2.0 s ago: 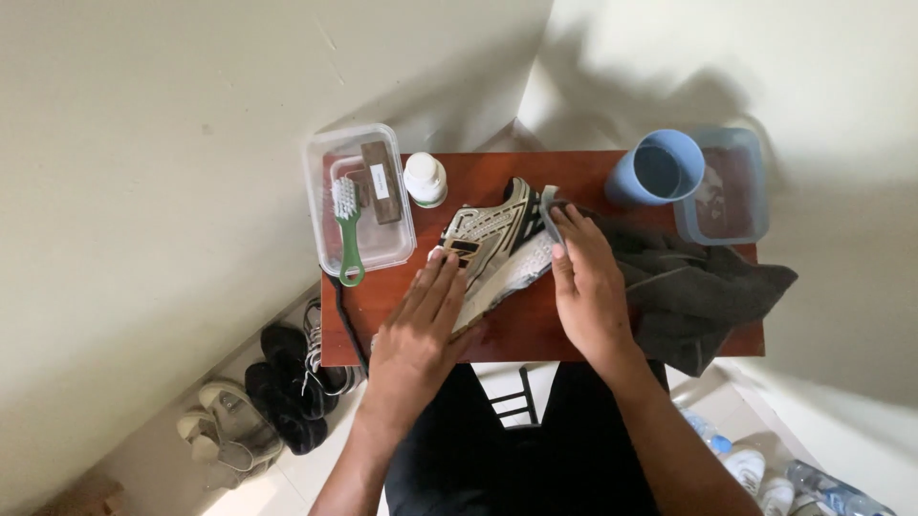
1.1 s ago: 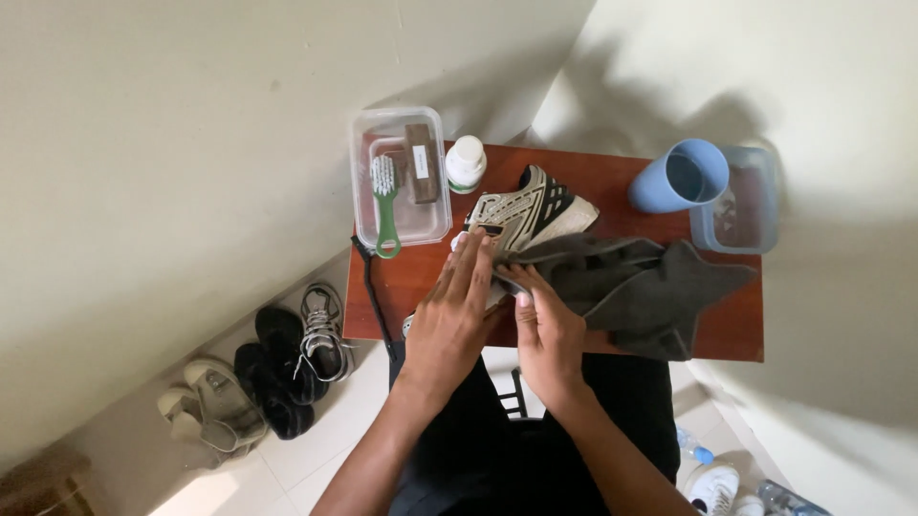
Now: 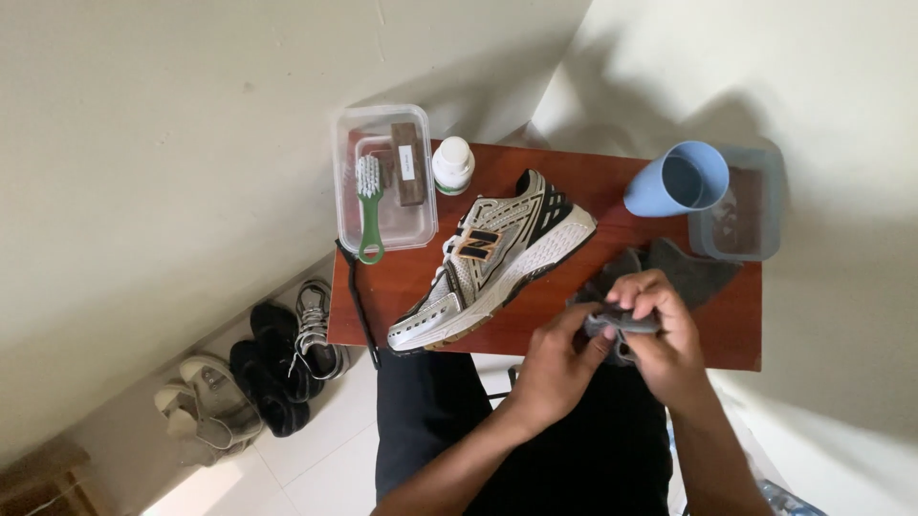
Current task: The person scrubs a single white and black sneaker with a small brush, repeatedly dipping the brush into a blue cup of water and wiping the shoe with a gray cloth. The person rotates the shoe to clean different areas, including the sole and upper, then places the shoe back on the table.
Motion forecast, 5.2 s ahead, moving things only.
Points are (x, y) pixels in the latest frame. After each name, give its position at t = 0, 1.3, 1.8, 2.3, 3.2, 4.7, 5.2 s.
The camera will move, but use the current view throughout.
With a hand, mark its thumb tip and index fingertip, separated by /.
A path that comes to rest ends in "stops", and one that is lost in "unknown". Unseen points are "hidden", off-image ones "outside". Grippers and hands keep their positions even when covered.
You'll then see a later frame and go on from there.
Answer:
gray cloth: (641, 298) (629, 309) (638, 294) (785, 351) (743, 323) stops
small black brush: (359, 301) (359, 301) (359, 301) (359, 301) (359, 301) (336, 323) (643, 267)
left hand: (613, 334)/(606, 309) (499, 320)/(497, 299) (621, 347)/(636, 293) (767, 384)/(784, 344) (619, 388)/(611, 327) (287, 367)/(308, 326) (666, 354)/(665, 295)
right hand: (619, 325)/(635, 323) (656, 319)/(660, 292) (663, 328)/(661, 304) (768, 395)/(799, 349) (602, 346)/(629, 307) (358, 365)/(343, 332) (642, 310)/(656, 278)

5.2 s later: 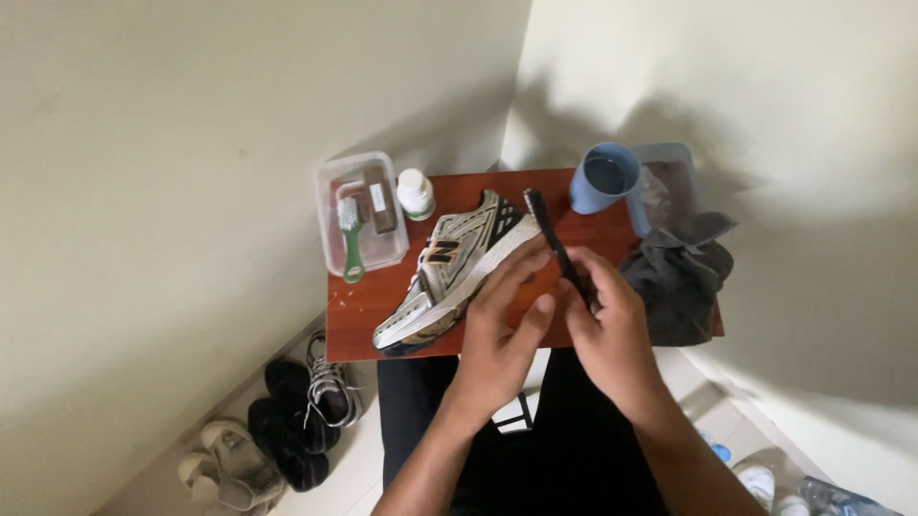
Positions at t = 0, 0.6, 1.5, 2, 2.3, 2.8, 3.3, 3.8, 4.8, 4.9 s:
white and black sneaker: (455, 272) (455, 272) (455, 272) (462, 273) (517, 265) (505, 284) (503, 282) (500, 278) (504, 277) (508, 276)
small black brush: (556, 248) (689, 190) (702, 184) (630, 237) (648, 268) (660, 241) (645, 261) (649, 260) (678, 208) (681, 200)
left hand: (551, 295)/(550, 254) (700, 224)/(683, 200) (652, 265)/(647, 240) (525, 282)/(496, 199) (566, 306)/(513, 217) (573, 298)/(532, 232) (571, 294)/(526, 228) (561, 291)/(507, 220) (570, 295)/(514, 233) (571, 299)/(519, 231)
right hand: (559, 281)/(563, 252) (694, 198)/(696, 188) (712, 193)/(695, 190) (629, 247)/(622, 224) (658, 242)/(653, 274) (608, 237)/(652, 258) (591, 262)/(631, 285) (590, 259)/(632, 287) (608, 203)/(642, 229) (622, 185)/(643, 208)

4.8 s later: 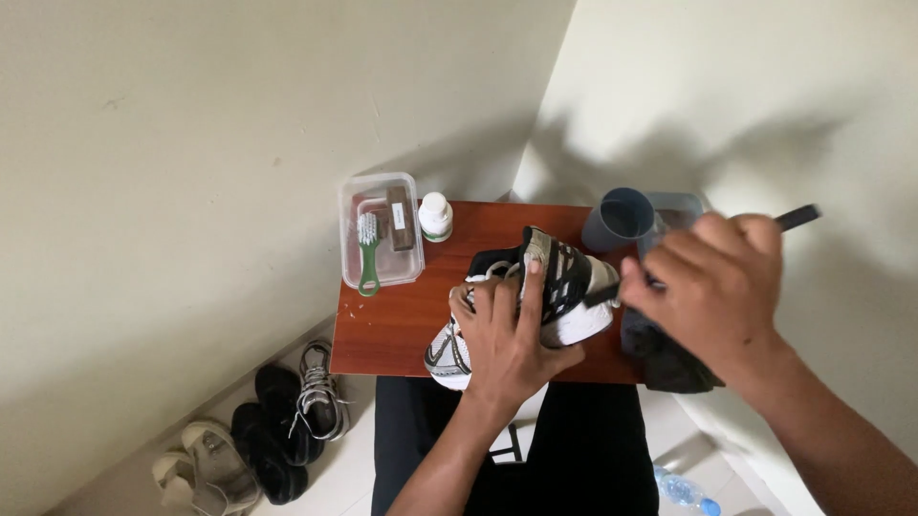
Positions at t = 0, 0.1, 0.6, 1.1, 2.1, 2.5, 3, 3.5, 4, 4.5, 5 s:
white and black sneaker: (519, 305) (522, 304) (522, 306) (537, 318) (534, 312) (525, 301) (518, 293) (525, 298) (530, 301) (553, 307) (552, 331)
small black brush: (696, 258) (699, 251) (652, 300) (687, 285) (694, 299) (689, 284) (700, 285) (714, 246) (673, 277) (703, 261) (656, 293)
left hand: (580, 329)/(534, 263) (580, 334)/(539, 262) (596, 337)/(541, 265) (596, 376)/(538, 288) (595, 371)/(531, 282) (597, 323)/(543, 255) (588, 310)/(529, 239) (583, 313)/(534, 242) (599, 328)/(546, 255) (597, 377)/(538, 289) (574, 408)/(512, 318)
right hand: (629, 246)/(659, 275) (645, 230)/(662, 255) (590, 293)/(626, 323) (634, 287)/(666, 307) (631, 292)/(653, 318) (629, 264)/(645, 294) (644, 272)/(663, 301) (653, 224)/(674, 272) (612, 267)/(636, 292) (664, 250)/(684, 283) (637, 271)/(673, 311)

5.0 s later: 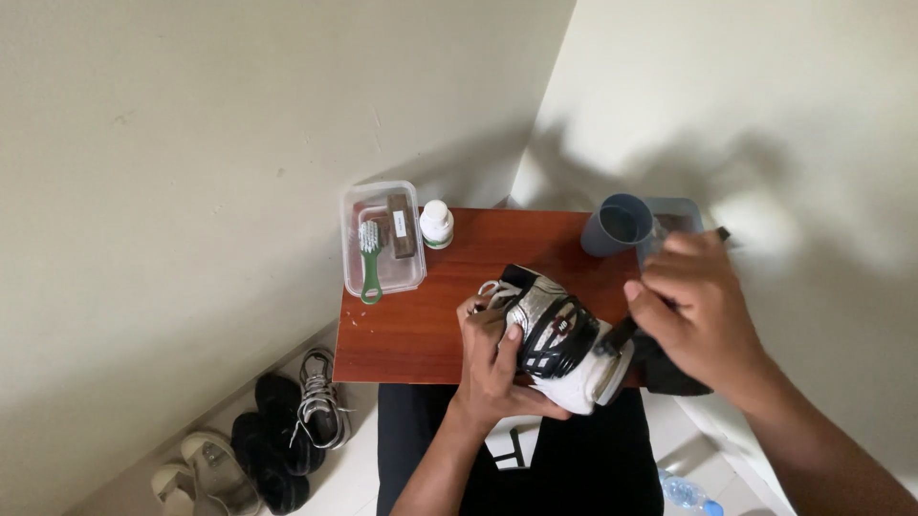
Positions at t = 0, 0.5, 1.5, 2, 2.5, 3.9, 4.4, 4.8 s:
white and black sneaker: (552, 338) (528, 348) (519, 288) (519, 280) (520, 287) (534, 316) (511, 369) (505, 368)
small black brush: (653, 298) (624, 315) (645, 265) (645, 225) (663, 238) (639, 313) (648, 327) (645, 338)
left hand: (576, 414)/(513, 327) (552, 415)/(501, 364) (564, 391)/(558, 347) (613, 265)/(604, 245) (577, 368)/(558, 342) (568, 371)/(529, 269) (559, 382)/(537, 345) (535, 366)/(529, 336)
right hand: (634, 278)/(670, 316) (615, 284)/(636, 332) (648, 277)/(649, 259) (650, 236)/(648, 228) (674, 260)/(666, 242) (627, 281)/(624, 320) (660, 311)/(632, 340) (645, 325)/(633, 355)

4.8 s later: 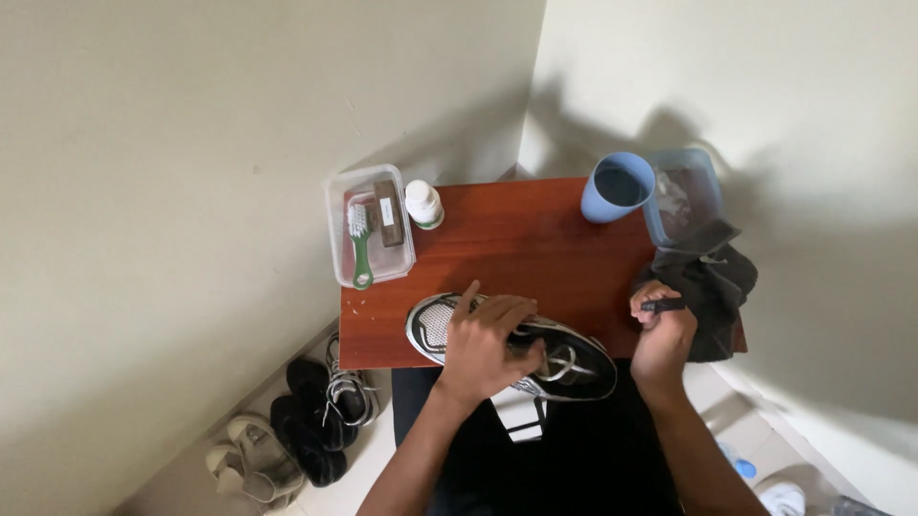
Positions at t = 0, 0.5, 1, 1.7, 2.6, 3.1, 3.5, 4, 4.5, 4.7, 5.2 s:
white and black sneaker: (514, 347) (498, 305) (491, 300) (532, 270) (479, 283) (490, 288) (463, 283) (454, 277) (443, 274) (459, 283) (470, 294)
small black brush: (660, 305) (657, 296) (635, 285) (607, 276) (565, 312) (577, 309) (552, 302) (533, 295) (525, 295) (537, 279) (559, 284)
left hand: (542, 344)/(534, 313) (509, 282)/(505, 264) (576, 301)/(579, 250) (568, 299)/(509, 266) (504, 318)/(430, 298) (518, 320)/(448, 304) (490, 312)/(417, 300) (486, 301)/(405, 291) (466, 298)/(386, 290) (489, 312)/(408, 301) (493, 339)/(423, 310)
right hand: (660, 291)/(648, 325) (661, 283)/(643, 320) (645, 285)/(617, 303) (631, 259)/(595, 272) (579, 316)/(565, 332) (589, 318)/(600, 353) (564, 306)/(580, 342) (550, 287)/(538, 327) (540, 296)/(534, 335) (556, 274)/(547, 327) (570, 280)/(609, 316)

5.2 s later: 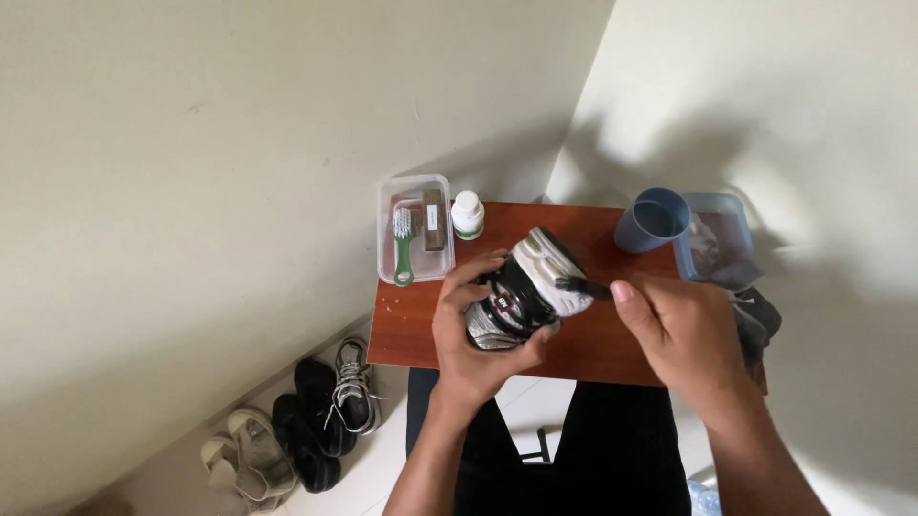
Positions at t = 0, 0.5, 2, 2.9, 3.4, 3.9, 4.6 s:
white and black sneaker: (522, 290) (545, 293) (549, 287) (525, 278) (509, 269) (515, 274) (518, 275)
small black brush: (605, 292) (686, 270) (674, 269) (626, 298) (614, 293) (595, 300) (599, 303)
left hand: (547, 328)/(490, 291) (567, 335)/(513, 292) (573, 324)/(513, 287) (554, 311)/(488, 276) (536, 297)/(465, 269) (544, 302)/(479, 278) (544, 307)/(483, 278)
right hand: (618, 287)/(649, 328) (653, 276)/(673, 284) (642, 274)/(672, 289) (631, 281)/(634, 298) (623, 291)/(605, 320) (603, 297)/(593, 342) (607, 308)/(610, 355)

